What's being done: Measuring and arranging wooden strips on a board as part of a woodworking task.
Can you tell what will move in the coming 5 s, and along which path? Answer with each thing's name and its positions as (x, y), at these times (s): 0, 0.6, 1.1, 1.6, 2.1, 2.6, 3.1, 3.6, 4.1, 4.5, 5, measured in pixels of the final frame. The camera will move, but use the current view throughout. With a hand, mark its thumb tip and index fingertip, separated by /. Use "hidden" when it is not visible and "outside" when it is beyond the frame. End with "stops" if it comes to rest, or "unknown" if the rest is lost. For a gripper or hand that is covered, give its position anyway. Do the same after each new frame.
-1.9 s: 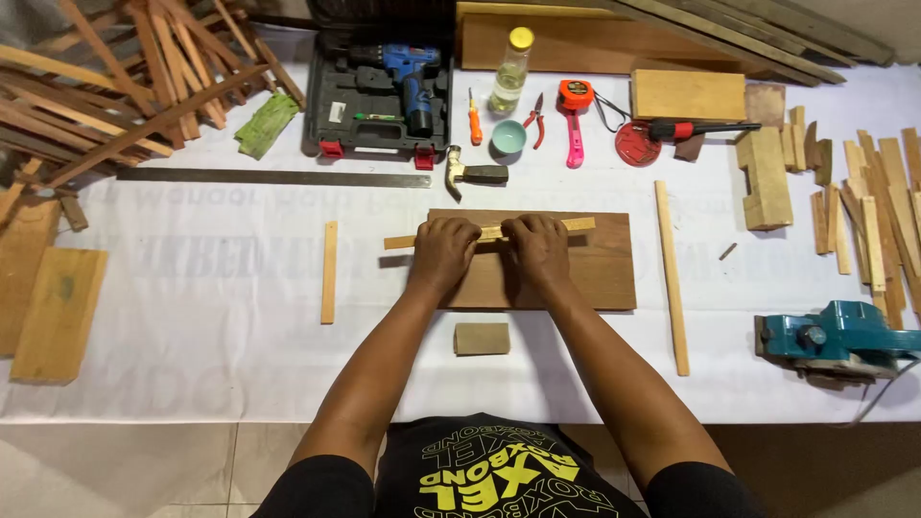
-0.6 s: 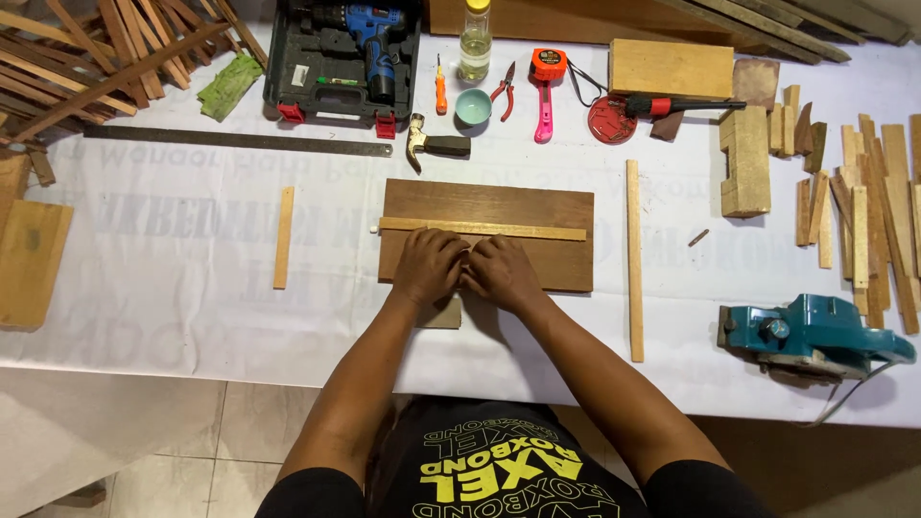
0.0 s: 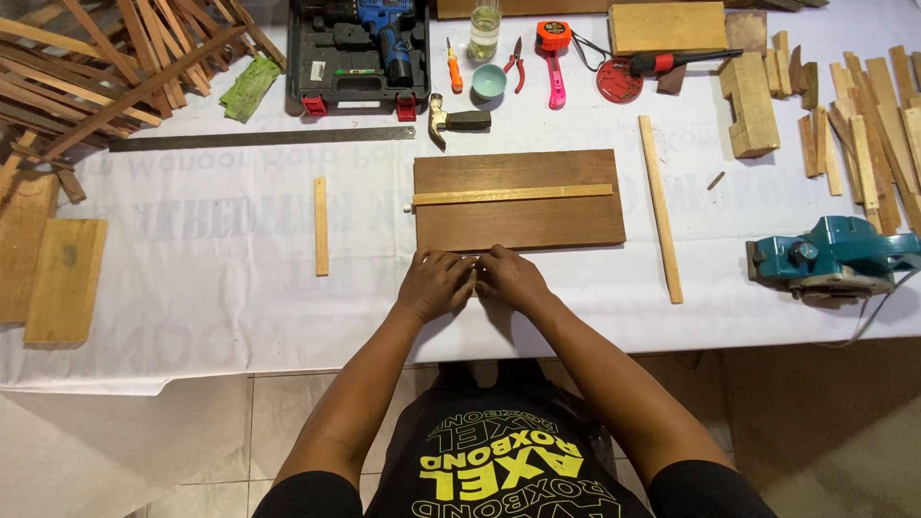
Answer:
sandpaper-wrapped sanding block: (468, 282) (507, 223) (518, 203) (524, 201) (567, 197) (549, 196) (576, 202) (540, 196) (554, 198) (582, 195) (518, 193)
left hand: (470, 283)/(470, 261) (500, 208)/(496, 196) (525, 202)/(524, 189) (526, 209)/(524, 182) (511, 214)/(514, 186) (505, 215)/(513, 185) (513, 224)/(511, 189) (506, 221)/(511, 184) (501, 218)/(497, 199) (496, 220)/(490, 194) (499, 209)/(499, 191)
right hand: (478, 287)/(481, 265) (518, 217)/(518, 214) (551, 204)/(541, 190) (542, 208)/(535, 184) (579, 202)/(573, 179) (551, 199)/(553, 176) (589, 204)/(585, 180) (543, 201)/(543, 176) (557, 205)/(555, 177) (579, 206)/(586, 176) (515, 206)/(516, 176)

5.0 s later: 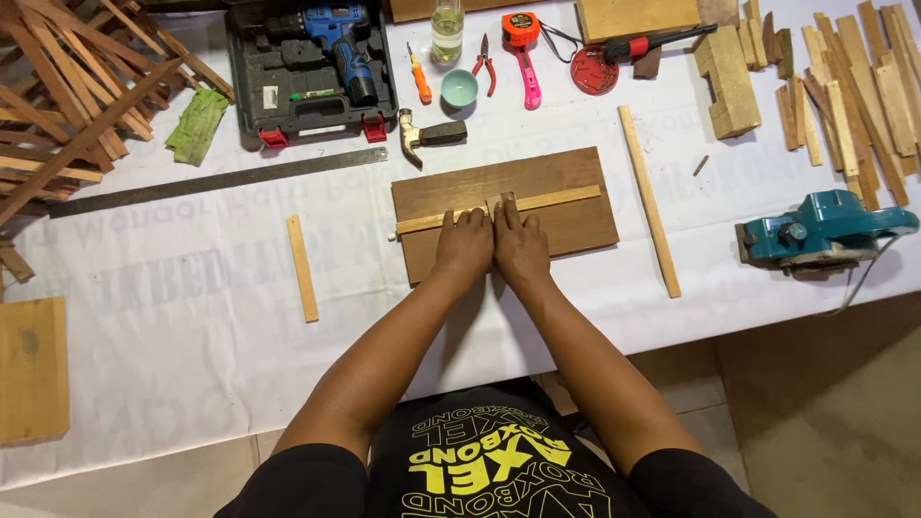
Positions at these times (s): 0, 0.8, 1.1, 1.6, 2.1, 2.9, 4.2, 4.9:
sandpaper-wrapped sanding block: (502, 209) (555, 209) (486, 214) (572, 203) (486, 213) (503, 207) (440, 215) (481, 213)
left hand: (485, 240)/(484, 219) (463, 248)/(474, 221) (467, 242)/(465, 215) (451, 246)/(456, 215) (460, 241)/(461, 215) (417, 249)/(431, 213) (402, 246)/(410, 223) (388, 247)/(393, 236)
right hand: (502, 237)/(501, 203) (549, 221)/(556, 196) (484, 236)/(485, 208) (572, 226)/(571, 197) (489, 236)/(485, 205) (502, 231)/(503, 201) (443, 243)/(440, 211) (476, 236)/(480, 206)

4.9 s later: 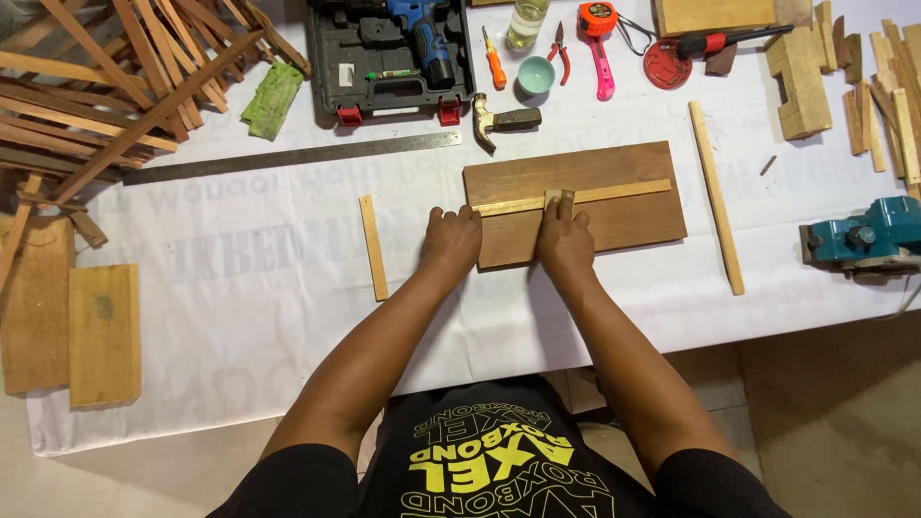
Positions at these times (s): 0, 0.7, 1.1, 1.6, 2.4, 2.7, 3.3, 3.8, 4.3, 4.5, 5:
sandpaper-wrapped sanding block: (558, 204) (567, 204) (532, 207) (608, 198) (602, 202) (676, 184) (616, 203) (659, 199) (666, 200) (628, 204) (578, 207)
left hand: (465, 236)/(469, 224) (465, 238)/(466, 231) (492, 240)/(492, 223) (514, 244)/(524, 209) (584, 250)/(574, 207) (593, 241)/(577, 199) (594, 242)/(594, 202) (616, 257)/(605, 200) (615, 257)/(606, 200) (608, 261)/(587, 201) (566, 233)/(558, 216)
right hand: (553, 227)/(556, 197) (564, 226)/(565, 197) (530, 230)/(536, 201) (612, 222)/(607, 191) (599, 228)/(599, 195) (671, 209)/(672, 174) (615, 229)/(617, 198) (653, 223)/(655, 191) (666, 223)/(663, 194) (624, 223)/(634, 193) (582, 235)/(577, 203)

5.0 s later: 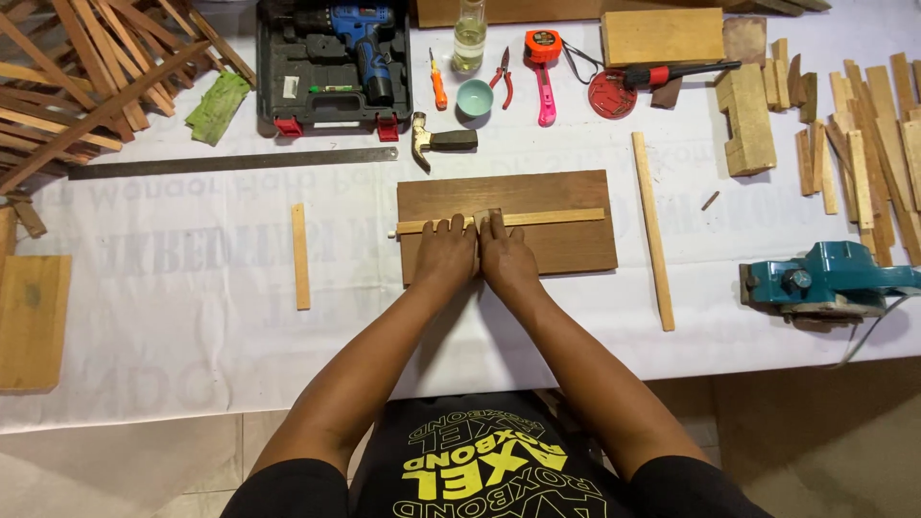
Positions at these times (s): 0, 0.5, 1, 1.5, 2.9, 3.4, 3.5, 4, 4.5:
sandpaper-wrapped sanding block: (489, 223) (518, 223) (432, 222) (461, 223) (465, 227) (543, 225) (531, 225) (417, 230) (480, 228)
left hand: (471, 248)/(467, 230) (502, 259)/(503, 221) (421, 262)/(412, 222) (466, 269)/(447, 222) (455, 272)/(452, 224) (530, 255)/(532, 217) (516, 256)/(521, 219) (403, 272)/(401, 232) (471, 269)/(469, 228)
right hand: (491, 251)/(489, 219) (516, 246)/(514, 217) (431, 250)/(426, 216) (467, 250)/(457, 220) (463, 258)/(461, 225) (540, 251)/(539, 219) (527, 251)/(528, 220) (417, 259)/(411, 227) (484, 258)/(476, 229)

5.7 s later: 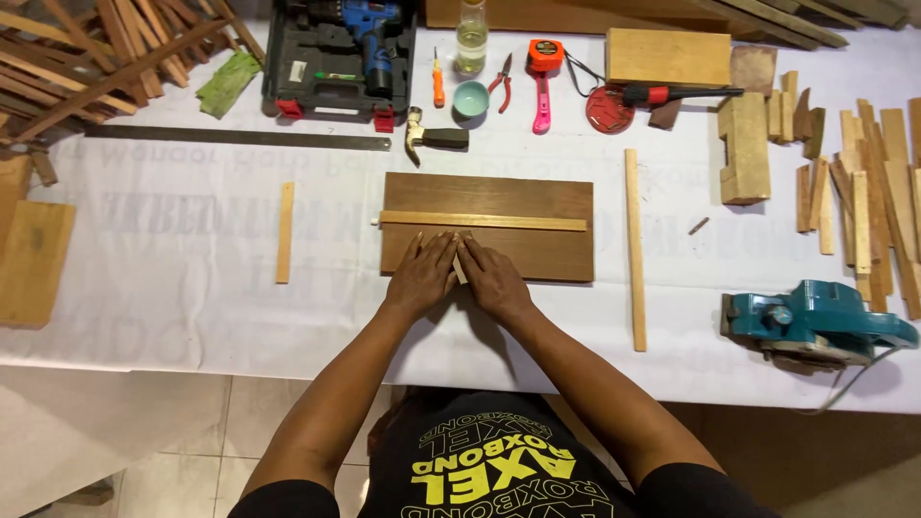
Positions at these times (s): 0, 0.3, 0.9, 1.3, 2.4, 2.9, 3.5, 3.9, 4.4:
sandpaper-wrapped sanding block: (459, 259) (391, 249) (353, 229) (336, 254) (336, 254) (336, 254) (336, 254) (353, 241) (357, 239)
left hand: (456, 273)/(455, 236) (384, 258)/(382, 223) (329, 240)/(342, 221) (388, 231)/(391, 214) (483, 220)/(480, 216) (483, 237)/(482, 225) (427, 238)/(427, 215) (335, 255)/(340, 232) (331, 233)/(343, 223)
right hand: (471, 275)/(462, 243) (391, 277)/(385, 233) (338, 262)/(344, 231) (401, 242)/(401, 224) (524, 233)/(523, 220) (529, 236)/(523, 224) (432, 243)/(432, 223) (343, 269)/(347, 242) (341, 272)/(344, 251)

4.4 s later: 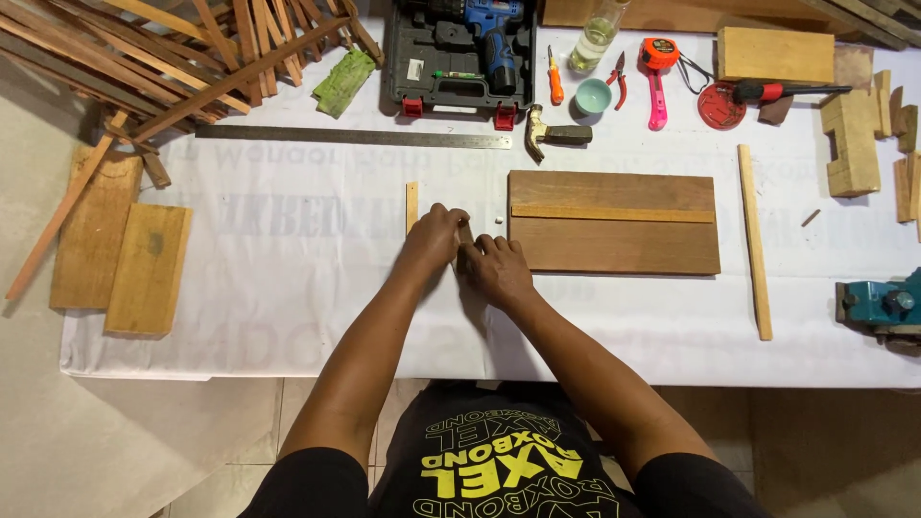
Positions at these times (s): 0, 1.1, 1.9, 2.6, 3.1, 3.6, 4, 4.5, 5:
sandpaper-wrapped sanding block: (463, 236) (605, 224) (647, 220) (674, 227) (611, 217) (682, 222) (611, 213) (628, 214) (599, 216)
left hand: (455, 230)/(464, 220) (596, 245)/(601, 219) (611, 243)/(614, 214) (609, 253)/(603, 214) (602, 239)/(601, 216) (589, 242)/(584, 216) (591, 241)/(601, 211) (550, 236)/(546, 216) (544, 242)/(558, 211)
right hand: (466, 269)/(468, 247) (617, 246)/(612, 222) (654, 242)/(654, 214) (682, 249)/(682, 221) (621, 240)/(618, 213) (685, 243)/(686, 215) (616, 237)/(617, 212) (632, 236)/(631, 208) (599, 240)/(602, 211)

